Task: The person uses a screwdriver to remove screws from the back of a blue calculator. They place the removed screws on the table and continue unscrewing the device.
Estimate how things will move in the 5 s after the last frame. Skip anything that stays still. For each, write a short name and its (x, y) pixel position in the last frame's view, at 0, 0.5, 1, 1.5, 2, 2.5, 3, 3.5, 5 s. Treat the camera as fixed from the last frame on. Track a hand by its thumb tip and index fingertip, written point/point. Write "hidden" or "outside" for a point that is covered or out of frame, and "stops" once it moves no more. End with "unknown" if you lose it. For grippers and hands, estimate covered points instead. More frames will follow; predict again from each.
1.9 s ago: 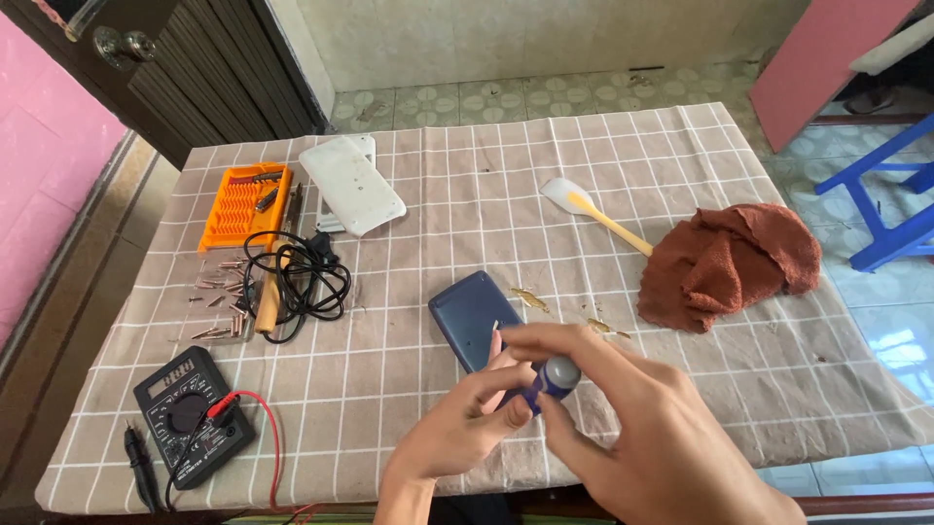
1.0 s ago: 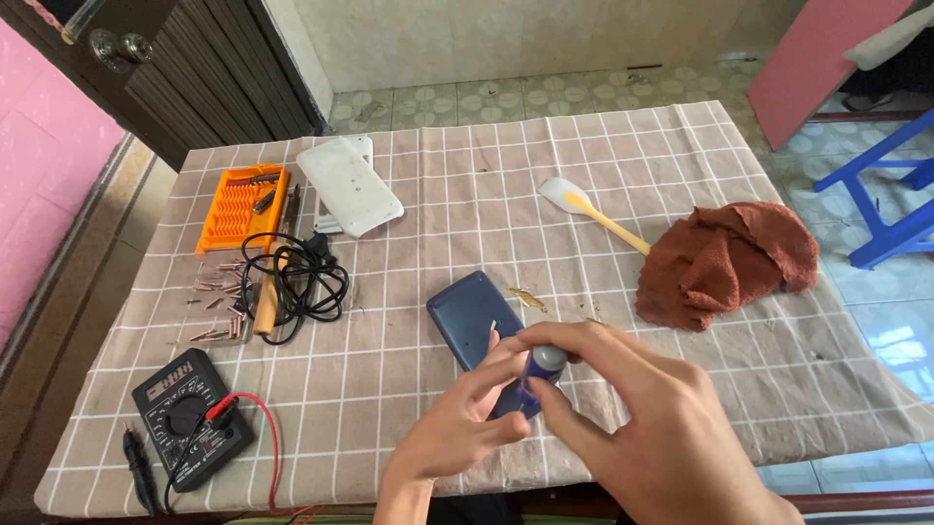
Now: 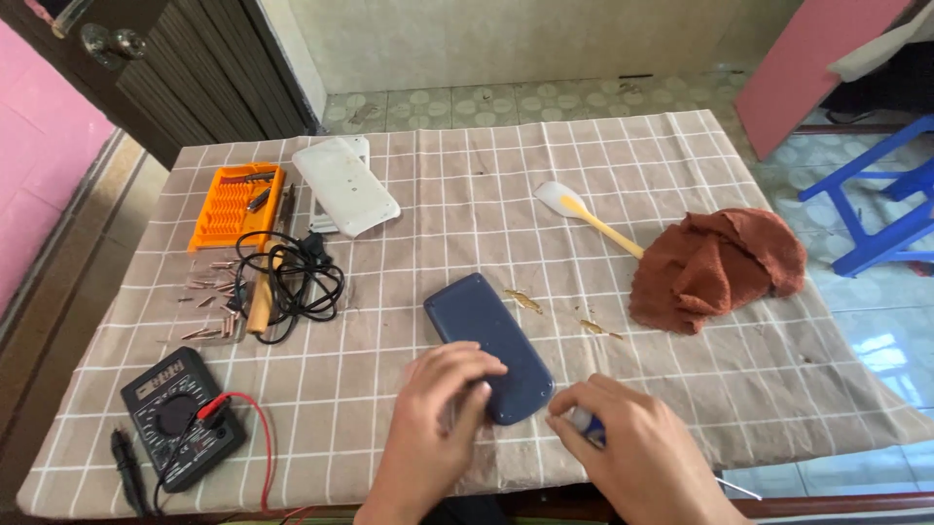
blue-handled screwdriver: (595, 430) (553, 435) (538, 416) (531, 408) (539, 140) (495, 140) (606, 142) hidden (558, 206)
dark blue calculator: (489, 344) (479, 334) (469, 331) (467, 335) (470, 345) (464, 327) (476, 336) (507, 349) (512, 347)
left hand: (489, 388)/(505, 369) (506, 416)/(513, 391) (503, 412)/(515, 388) (498, 413)/(514, 388) (510, 427)/(511, 390) (493, 377)/(506, 384) (511, 412)/(502, 371) (502, 301)/(474, 278) (530, 318)/(517, 299)
right hand: (553, 419)/(554, 416) (521, 427)/(525, 411) (514, 418)/(524, 418) (519, 412)/(531, 413) (513, 167)/(537, 173) (484, 169)/(505, 156) (566, 157)/(614, 174) unknown

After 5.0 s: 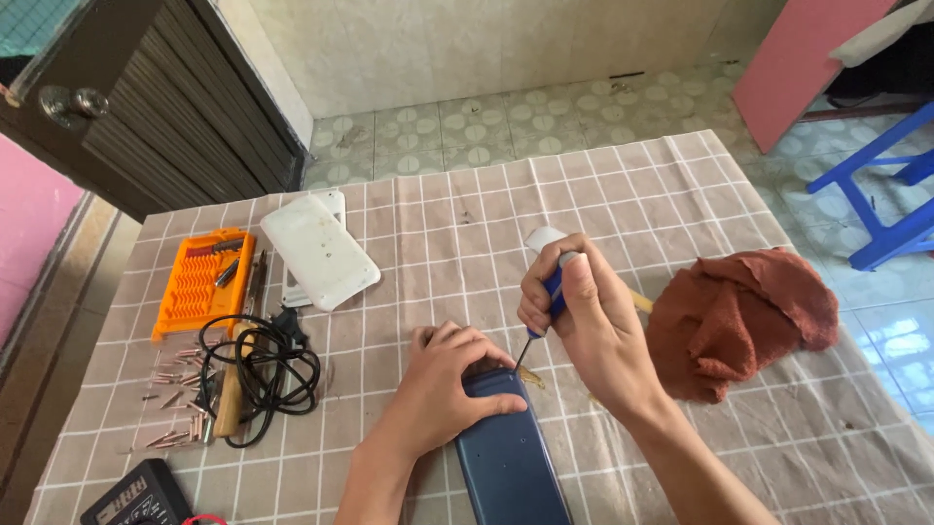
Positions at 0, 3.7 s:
left hand: (529, 405)/(513, 377) outside
right hand: (576, 258)/(543, 285) outside

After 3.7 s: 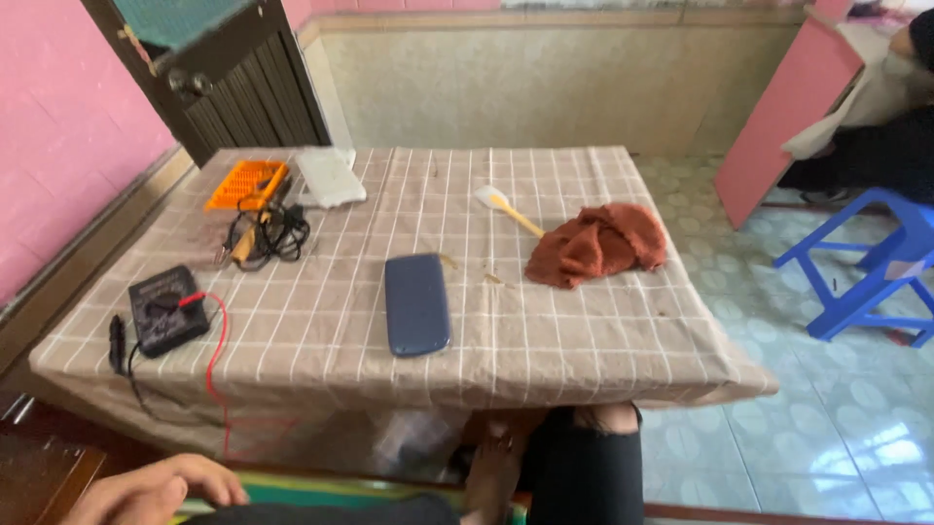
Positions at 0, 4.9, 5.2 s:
left hand: (434, 398)/(447, 409) (399, 309)/(406, 295) (408, 317)/(432, 255)
right hand: (481, 477)/(479, 468) (459, 184)/(456, 224) (473, 184)/(469, 219)

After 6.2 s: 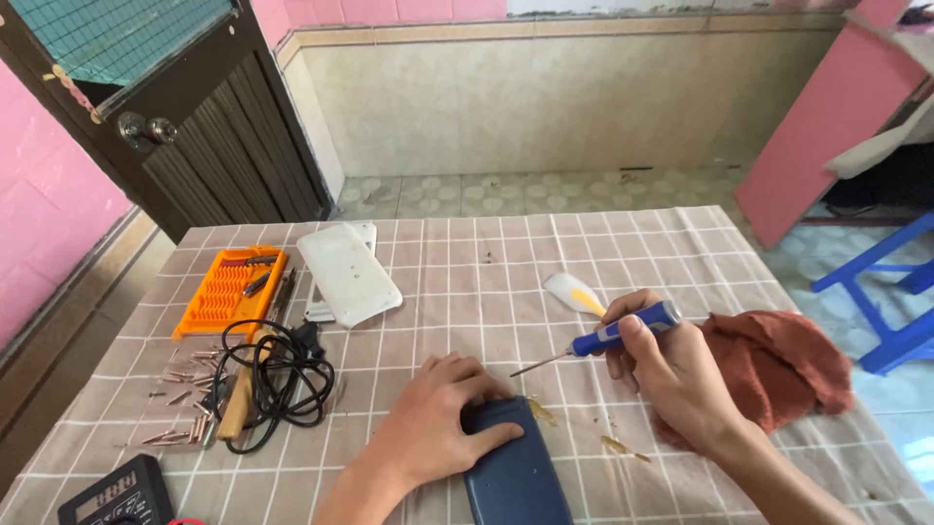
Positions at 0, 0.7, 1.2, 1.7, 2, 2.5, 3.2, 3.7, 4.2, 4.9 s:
blue-handled screwdriver: (601, 340) (579, 296) (582, 329) (587, 340) (587, 349) (591, 355) (556, 345) (556, 351) (550, 353) (535, 356)
dark blue calculator: (517, 477) (514, 484) (526, 502) (519, 495) stops
left hand: (518, 433)/(510, 404) (521, 433)/(503, 417) (529, 474)/(518, 408) (529, 441)/(521, 408) (528, 444)/(519, 409) stops
right hand: (625, 312)/(608, 332) (612, 276)/(590, 278) (621, 285)/(587, 283) (630, 308)/(588, 304) (625, 327)/(588, 327) (621, 332)/(593, 338) (575, 331)/(562, 304) (569, 325)/(558, 268) (573, 324)/(541, 296) (538, 328)/(509, 308)

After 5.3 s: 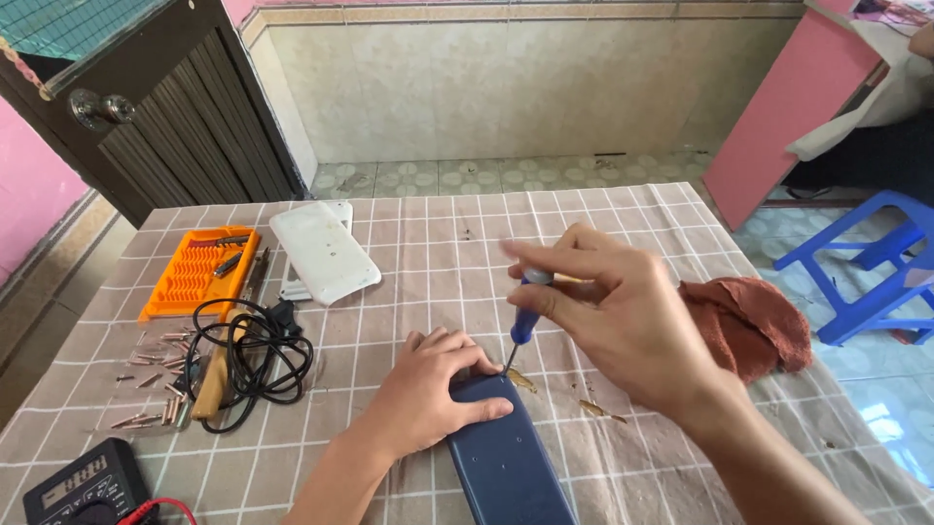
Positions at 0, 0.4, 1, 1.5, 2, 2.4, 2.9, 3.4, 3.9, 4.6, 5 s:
blue-handled screwdriver: (525, 319) (516, 306) (527, 299) (536, 302) (528, 298) (544, 301) (547, 306) (552, 305) (544, 303) (559, 312) (546, 311)
right hand: (516, 293)/(505, 240) (507, 275)/(506, 270) (520, 269)/(520, 225) (546, 277)/(529, 226) (533, 270)/(541, 232) (536, 259)/(544, 254) (527, 280)/(548, 254) (571, 279)/(574, 249) (568, 285)/(563, 240) (548, 287)/(571, 251) (543, 302)/(543, 249)

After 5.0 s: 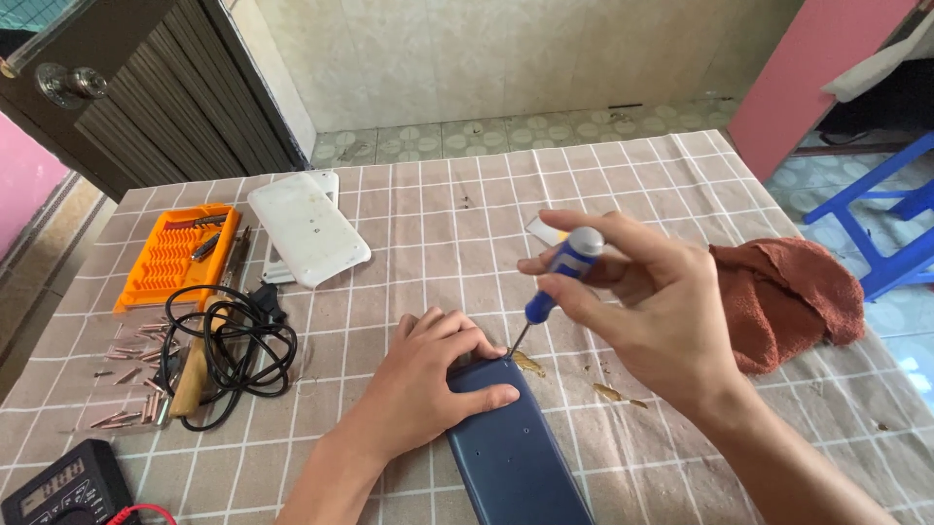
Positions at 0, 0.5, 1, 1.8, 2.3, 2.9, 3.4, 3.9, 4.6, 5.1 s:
blue-handled screwdriver: (550, 292) (570, 280) (570, 280) (534, 352) (526, 353) (521, 353) (568, 297) (567, 282) (567, 290) (565, 292)
right hand: (546, 281)/(546, 216) (530, 284)/(568, 269) (566, 291)/(571, 237) (523, 365)/(533, 367) (524, 367)/(533, 360) (524, 364)/(532, 360) (569, 230)/(553, 257) (605, 228)/(589, 249) (597, 234)/(582, 260) (594, 237)/(580, 262)

